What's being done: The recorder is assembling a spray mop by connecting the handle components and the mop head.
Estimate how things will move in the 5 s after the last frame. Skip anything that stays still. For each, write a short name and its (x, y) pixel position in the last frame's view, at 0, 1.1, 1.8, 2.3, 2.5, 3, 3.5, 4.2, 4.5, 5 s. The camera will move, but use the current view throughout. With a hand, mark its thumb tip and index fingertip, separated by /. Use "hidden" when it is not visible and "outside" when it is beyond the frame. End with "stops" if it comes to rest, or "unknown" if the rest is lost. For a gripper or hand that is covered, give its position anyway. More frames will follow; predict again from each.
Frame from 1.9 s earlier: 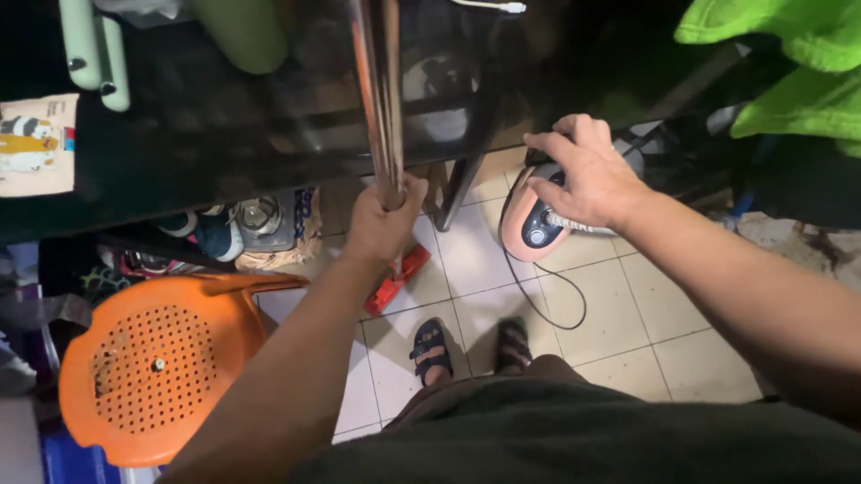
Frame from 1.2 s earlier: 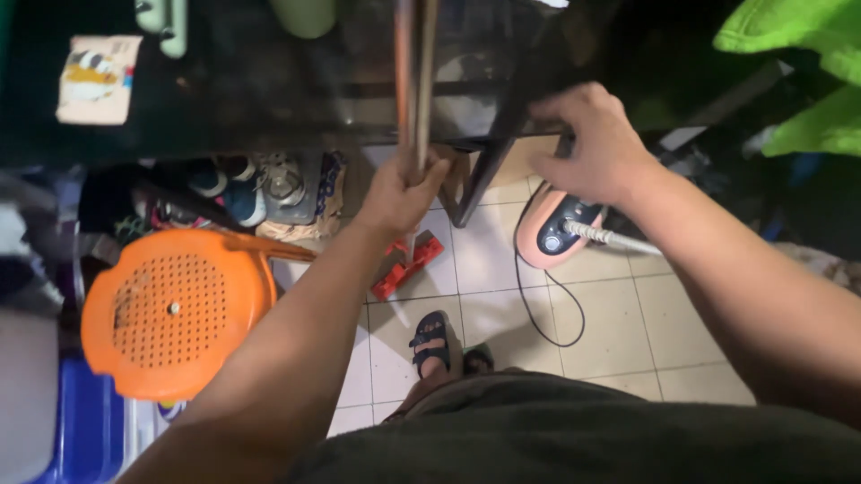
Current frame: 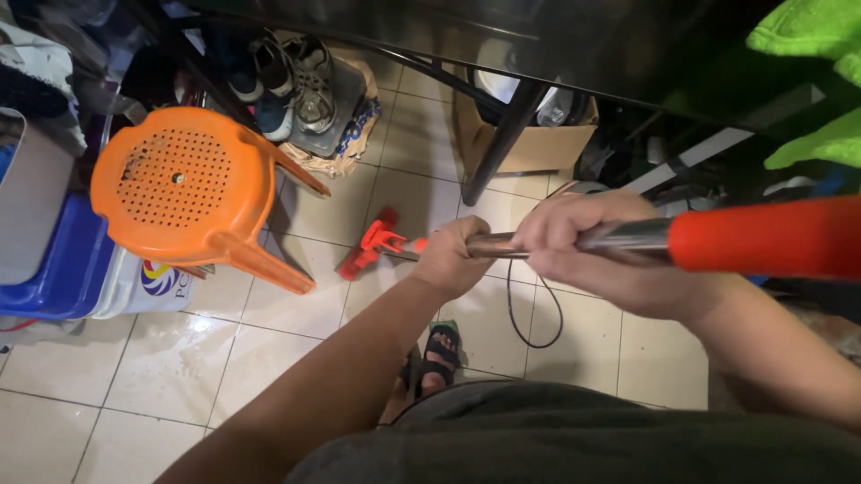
red floor mop with metal handle: (492, 246) (419, 261) (428, 245) (451, 268) (441, 249) (467, 252) (521, 257) (526, 263) (520, 221) (498, 238)
left hand: (493, 255)/(487, 238) (436, 261)/(437, 252) (433, 250)/(431, 245) (463, 275)/(465, 269) (457, 260)/(455, 258) (477, 258)/(475, 246) (530, 276)/(530, 275) (527, 277)/(521, 262) (521, 243)/(522, 228) (500, 247)/(487, 234)
right hand: (531, 269)/(570, 277) (432, 292)/(481, 292) (459, 275)/(493, 280) (475, 298)/(528, 299) (478, 258)/(524, 264) (502, 251)/(549, 268) (608, 246)/(644, 278) (584, 252)/(606, 288) (585, 174)/(614, 218) (536, 238)/(551, 264)

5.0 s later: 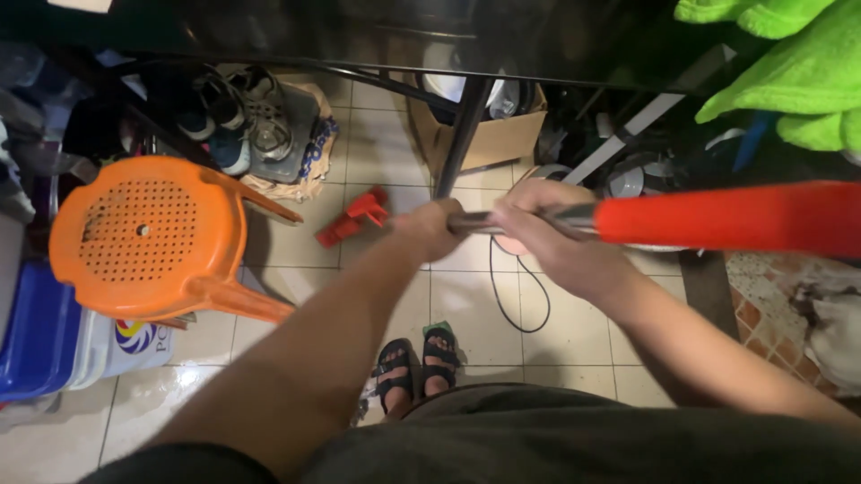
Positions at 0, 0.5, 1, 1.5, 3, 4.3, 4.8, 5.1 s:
red floor mop with metal handle: (468, 223) (533, 233) (452, 197) (588, 285) (467, 289) (624, 401) (731, 430) (786, 431)
left hand: (473, 233)/(459, 224) (541, 258)/(540, 261) (453, 214)/(447, 207) (582, 304)/(559, 298) (479, 299)/(460, 291) (595, 406)/(577, 383) (664, 431)/(642, 401) (700, 422)/(672, 396)
right hand: (500, 213)/(518, 235) (607, 212)/(635, 245) (473, 197)/(477, 204) (681, 284)/(695, 312) (492, 312)/(530, 337) (735, 427)/(729, 449) outside outside

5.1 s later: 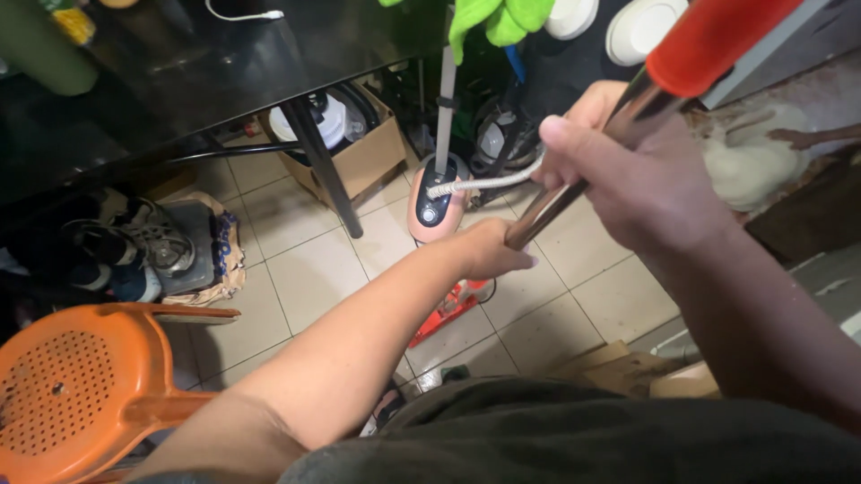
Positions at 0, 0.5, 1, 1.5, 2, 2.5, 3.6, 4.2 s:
red floor mop with metal handle: (533, 223) (517, 219) (401, 233) (298, 322) (188, 358) (141, 436) outside outside
left hand: (534, 264)/(515, 260) (520, 258)/(504, 254) (424, 255)/(416, 251) (337, 332)/(326, 335) (257, 351)/(247, 361) (211, 428)/(199, 424) outside outside
right hand: (557, 128)/(567, 150) (533, 123)/(542, 143) (439, 160)/(468, 181) (282, 309)/(312, 299) (104, 324)/(133, 305) (64, 414)/(81, 398) (24, 480)/(57, 471) outside

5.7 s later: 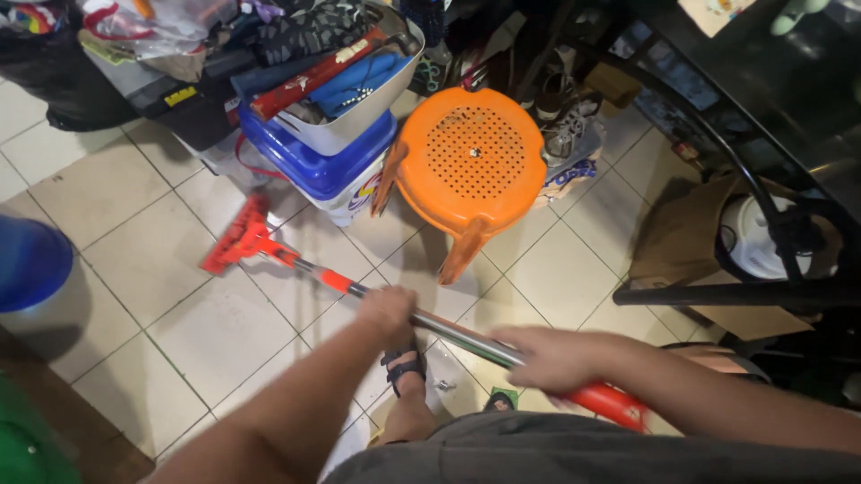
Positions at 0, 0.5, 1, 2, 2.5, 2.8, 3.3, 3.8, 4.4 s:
red floor mop with metal handle: (420, 319) (385, 306) (341, 276) (179, 168) (108, 137) outside outside outside outside
left hand: (407, 327)/(406, 313) (381, 317)/(381, 299) (358, 311)/(357, 272) (252, 276)/(236, 256) (198, 243)/(188, 230) (121, 233)/(120, 223) outside outside outside
right hand: (513, 379)/(486, 350) (478, 365)/(456, 334) (424, 324)/(392, 297) (273, 196)/(263, 193) (198, 160)/(189, 151) (87, 146)/(94, 146) (18, 143)/(29, 137) outside outside

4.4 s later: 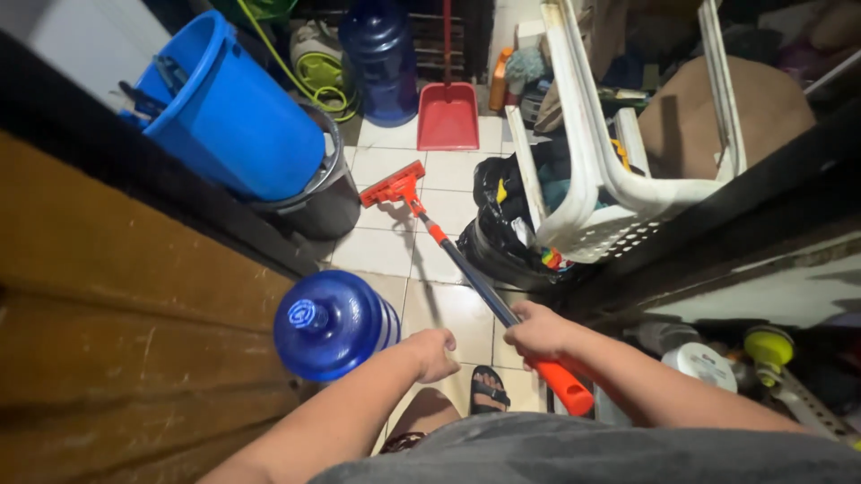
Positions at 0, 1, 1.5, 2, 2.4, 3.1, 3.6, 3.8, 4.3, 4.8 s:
red floor mop with metal handle: (465, 269) (400, 182) (409, 166) (431, 118) (435, 91) outside outside outside outside outside
left hand: (455, 369)/(448, 346) (394, 283)/(396, 266) (403, 226)/(403, 202) (415, 180)/(415, 167) (422, 148)/(421, 140) (402, 34)/(400, 29) outside outside outside outside
right hand: (507, 338)/(505, 312) (430, 232)/(432, 225) (447, 217)/(446, 209) (496, 165)/(487, 162) (496, 122)/(493, 125) outside outside outside outside outside

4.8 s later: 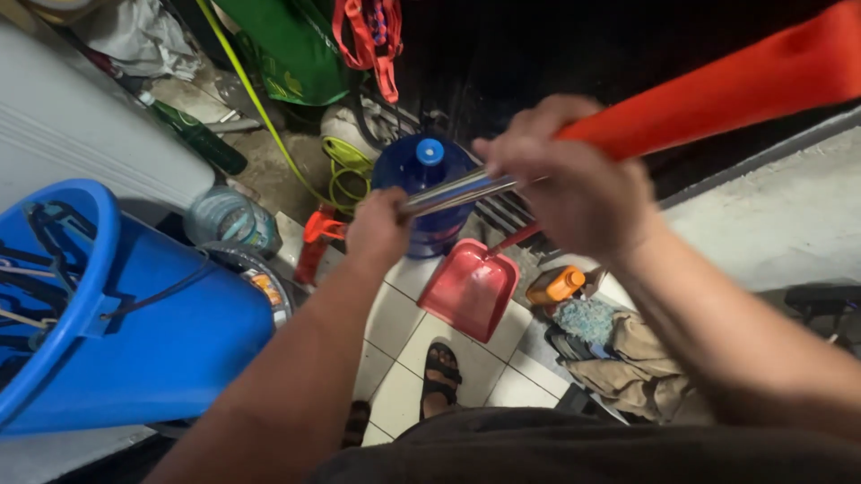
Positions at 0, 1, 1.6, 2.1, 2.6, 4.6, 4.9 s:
red floor mop with metal handle: (430, 200) (462, 198) (469, 265) (459, 260) (454, 248) (307, 51) (312, 18)
left hand: (407, 214)/(404, 199) (442, 219)/(438, 197) (452, 272)/(463, 264) (438, 263)/(445, 255) (440, 257)/(440, 243) (313, 135)/(326, 134) (273, 117)/(285, 122)
right hand: (535, 149)/(538, 177) (638, 81)/(664, 133) (609, 214)/(651, 258) (621, 211)/(627, 247) (623, 144)/(663, 203) outside outside

